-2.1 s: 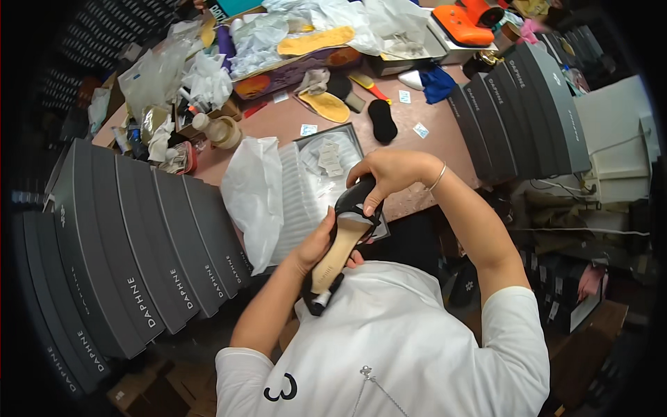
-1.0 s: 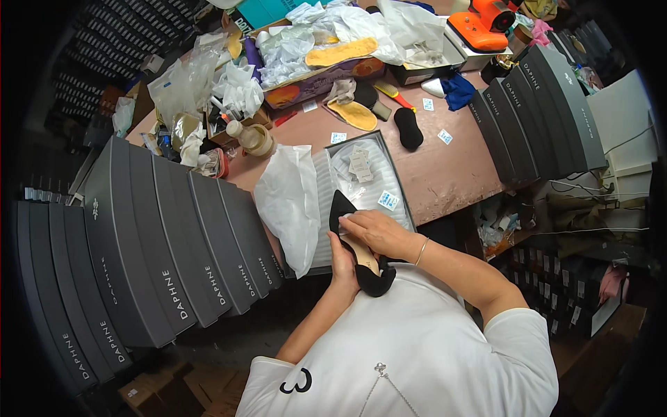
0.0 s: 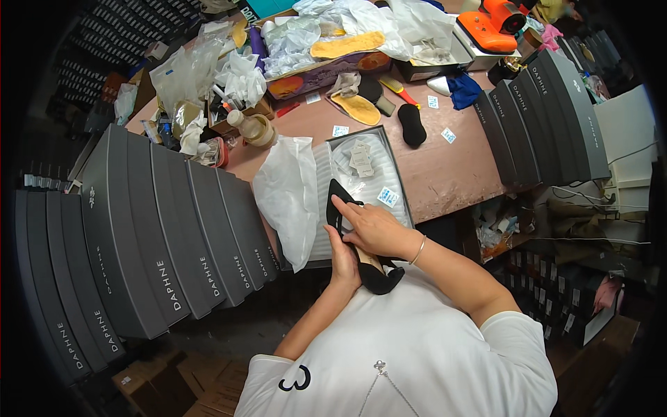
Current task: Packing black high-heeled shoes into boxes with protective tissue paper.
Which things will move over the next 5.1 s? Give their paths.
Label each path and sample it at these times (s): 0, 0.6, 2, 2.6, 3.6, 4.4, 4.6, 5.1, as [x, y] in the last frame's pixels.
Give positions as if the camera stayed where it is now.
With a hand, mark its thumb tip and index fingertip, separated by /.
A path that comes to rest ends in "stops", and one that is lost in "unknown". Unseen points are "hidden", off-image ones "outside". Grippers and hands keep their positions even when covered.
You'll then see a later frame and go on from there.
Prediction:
black pointed high-heeled shoe: [359, 242] [338, 233] [344, 242] [338, 237] [332, 241] [332, 238] [324, 237] [345, 236]
white cardboard toe insert: hidden [327, 218] [354, 178] [353, 181] [332, 227] [328, 223] [322, 220] hidden
translucent plastic toe support: hidden [358, 177] hidden hidden hidden [354, 180] [353, 188] [338, 215]
left hand: [323, 224]/[361, 216] [307, 228]/[344, 222] [315, 204]/[330, 204] [312, 231]/[347, 220] [335, 232]/[351, 232] [318, 230]/[347, 229] [310, 226]/[339, 221] [333, 227]/[363, 228]
right hand: [351, 235]/[336, 197] [339, 229]/[337, 213] [335, 262]/[336, 243] [367, 193]/[366, 183] [355, 191]/[346, 179] [365, 194]/[353, 179] [357, 194]/[353, 182] [335, 221]/[336, 180]

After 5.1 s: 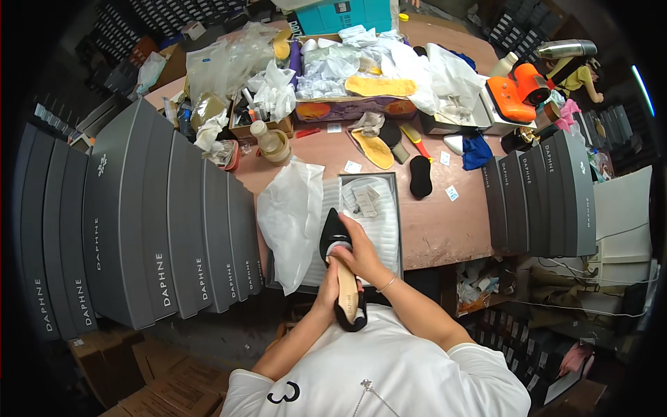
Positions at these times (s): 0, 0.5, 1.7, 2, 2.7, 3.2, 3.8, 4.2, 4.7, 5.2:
black pointed high-heeled shoe: [344, 271] [299, 218] stops
black pointed high-heeled shoe: hidden hidden [378, 220] [378, 220] [372, 233] [343, 239] [399, 232] [397, 232] [387, 237] [388, 221]
white tissue shoe bag: hidden hidden [379, 220] [379, 220] [369, 230] [327, 228] [372, 224] [379, 220] [358, 238] [357, 218]
white ribbed foam sheet: [377, 224] [370, 215] [391, 221] [427, 193] stops
left hand: [329, 257]/[356, 265] [361, 218]/[354, 204] [379, 258]/[374, 241] [421, 301]/[427, 293] [358, 218]/[377, 218] [339, 242]/[322, 220] [349, 199]/[352, 195] [326, 161]/[333, 173] [311, 187]/[329, 197] [281, 212]/[301, 204]
right hand: [333, 252]/[343, 214] [359, 261]/[358, 241] [422, 224]/[420, 217] [380, 217]/[377, 192] [394, 203]/[396, 188] [350, 260]/[352, 235] [404, 253]/[410, 218] [405, 249]/[407, 223] [402, 257]/[407, 226] [408, 231]/[406, 218]

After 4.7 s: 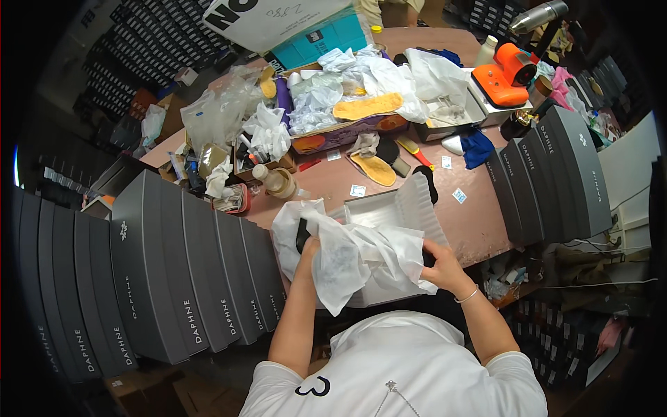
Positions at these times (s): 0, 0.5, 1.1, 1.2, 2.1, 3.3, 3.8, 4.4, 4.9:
black pointed high-heeled shoe: [391, 255] [393, 239] [416, 242] [394, 282] [354, 289] [355, 280] [347, 302] [351, 310] [358, 294]
white tissue shoe bag: [365, 261] [356, 245] [378, 241] stops
translucent plastic toe support: hidden hidden [436, 246] [413, 271] [355, 279] hidden [382, 248] stops
left hand: [315, 220]/[335, 225] [279, 255]/[297, 244] [334, 221]/[360, 215] [369, 239]/[386, 248] [327, 274]/[352, 271] [329, 271]/[354, 258] [317, 258]/[328, 257] [322, 269]/[330, 267] [331, 284]/[363, 277]
right hand: [413, 270]/[413, 239] [416, 243]/[413, 230] [446, 241]/[441, 228] [420, 267]/[415, 243] [350, 292]/[350, 247] [339, 272]/[331, 257] [312, 289]/[329, 288] [337, 313]/[338, 312] [395, 236]/[392, 223]

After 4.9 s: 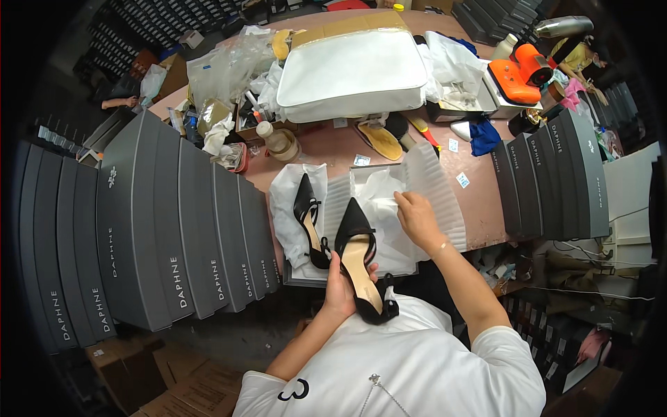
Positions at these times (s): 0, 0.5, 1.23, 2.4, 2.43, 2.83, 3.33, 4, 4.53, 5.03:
black pointed high-heeled shoe: [311, 223] [311, 223] [311, 223] [311, 223] [311, 223] [312, 222] [300, 207] [332, 251] [345, 251] [340, 254]
black pointed high-heeled shoe: [360, 264] [360, 258] [358, 259] [368, 256] [368, 258] [377, 231] [375, 227] [371, 238] [382, 239] [376, 240]
white cardboard toe insert: [387, 205] [355, 244] [345, 243] hidden hidden hidden hidden hidden hidden hidden
translucent plastic toe support: [388, 219] [388, 219] [388, 219] [365, 236] [365, 236] [371, 217] [376, 214] hidden hidden hidden
left hand: [330, 251]/[363, 249] [361, 261]/[351, 245] [340, 249]/[364, 251] [359, 251]/[374, 254] [362, 251]/[376, 253] [313, 241]/[319, 228] [301, 230]/[314, 212] [336, 249]/[345, 240] [342, 236]/[356, 232] [333, 231]/[351, 230]
right hand: [399, 210]/[397, 196] [364, 234]/[355, 246] [355, 243]/[345, 227] [363, 233]/[372, 205] [364, 233]/[372, 203] [387, 220]/[378, 198] [385, 245]/[374, 238] [377, 236]/[367, 236] [389, 224]/[370, 227] [385, 216]/[364, 229]

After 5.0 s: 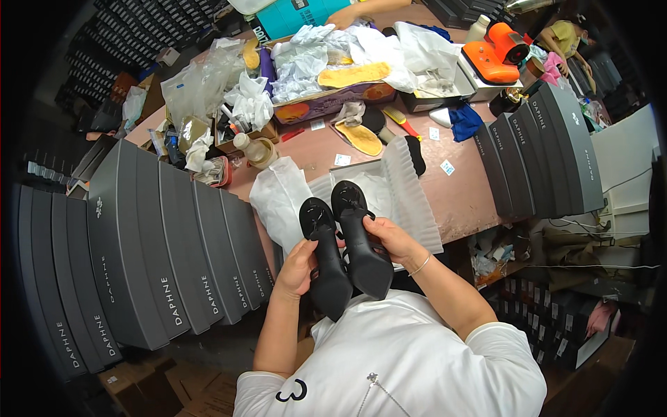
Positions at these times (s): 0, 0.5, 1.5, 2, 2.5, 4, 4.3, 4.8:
black pointed high-heeled shoe: [325, 257] [323, 252] [315, 242] stops
black pointed high-heeled shoe: [360, 240] [359, 238] [336, 225] [423, 195] [420, 204] [399, 247] [390, 251] [378, 240]
white tissue shoe bag: [375, 198] [375, 198] [375, 198] [376, 213] [354, 141] [359, 208] [364, 201] [364, 226]
left hand: [316, 236]/[334, 232] [313, 232]/[324, 237] [324, 216]/[314, 198] [356, 183]/[352, 185] [332, 177]/[323, 175] [321, 215]/[325, 194] [340, 205]/[347, 185] [366, 282]/[382, 259]
right hand: [365, 215]/[347, 230] [365, 222]/[352, 230] [373, 295]/[351, 239] [421, 238]/[413, 208] [422, 248]/[412, 215] [442, 243]/[398, 247] [444, 259]/[398, 267] [382, 251]/[363, 230]

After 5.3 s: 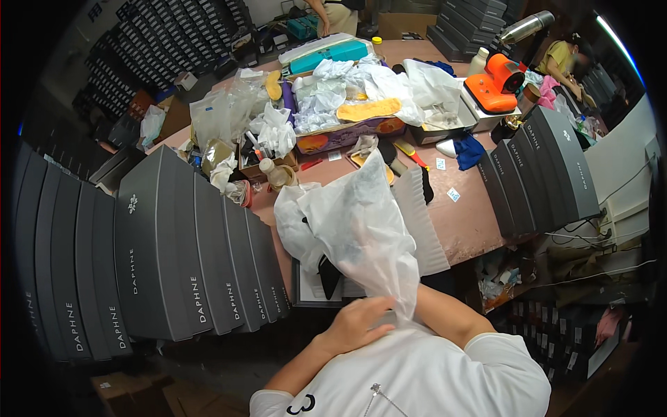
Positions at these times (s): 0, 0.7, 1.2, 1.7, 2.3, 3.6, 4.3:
black pointed high-heeled shoe: [326, 271] [326, 271] [324, 244] [352, 282] [370, 217] [316, 291] [324, 263]
black pointed high-heeled shoe: [369, 214] [395, 228] [367, 236] [379, 237] stops
white tissue shoe bag: [360, 227] [388, 232] [368, 236] [379, 237] stops
black oval sponge: [426, 186] [426, 186] [426, 186] [426, 186] [418, 169] [356, 278] [452, 194]
left hand: [384, 321]/[374, 285] [380, 294]/[372, 284] [337, 263]/[327, 256] [354, 291]/[360, 279] [376, 239]/[380, 247] [327, 274]/[336, 270] [281, 238]/[320, 234]
right hand: [347, 252]/[342, 229] [391, 247]/[385, 246] [370, 270]/[371, 251] [357, 267]/[352, 236] [419, 177]/[419, 159] [372, 282]/[352, 265] [450, 193]/[454, 180]

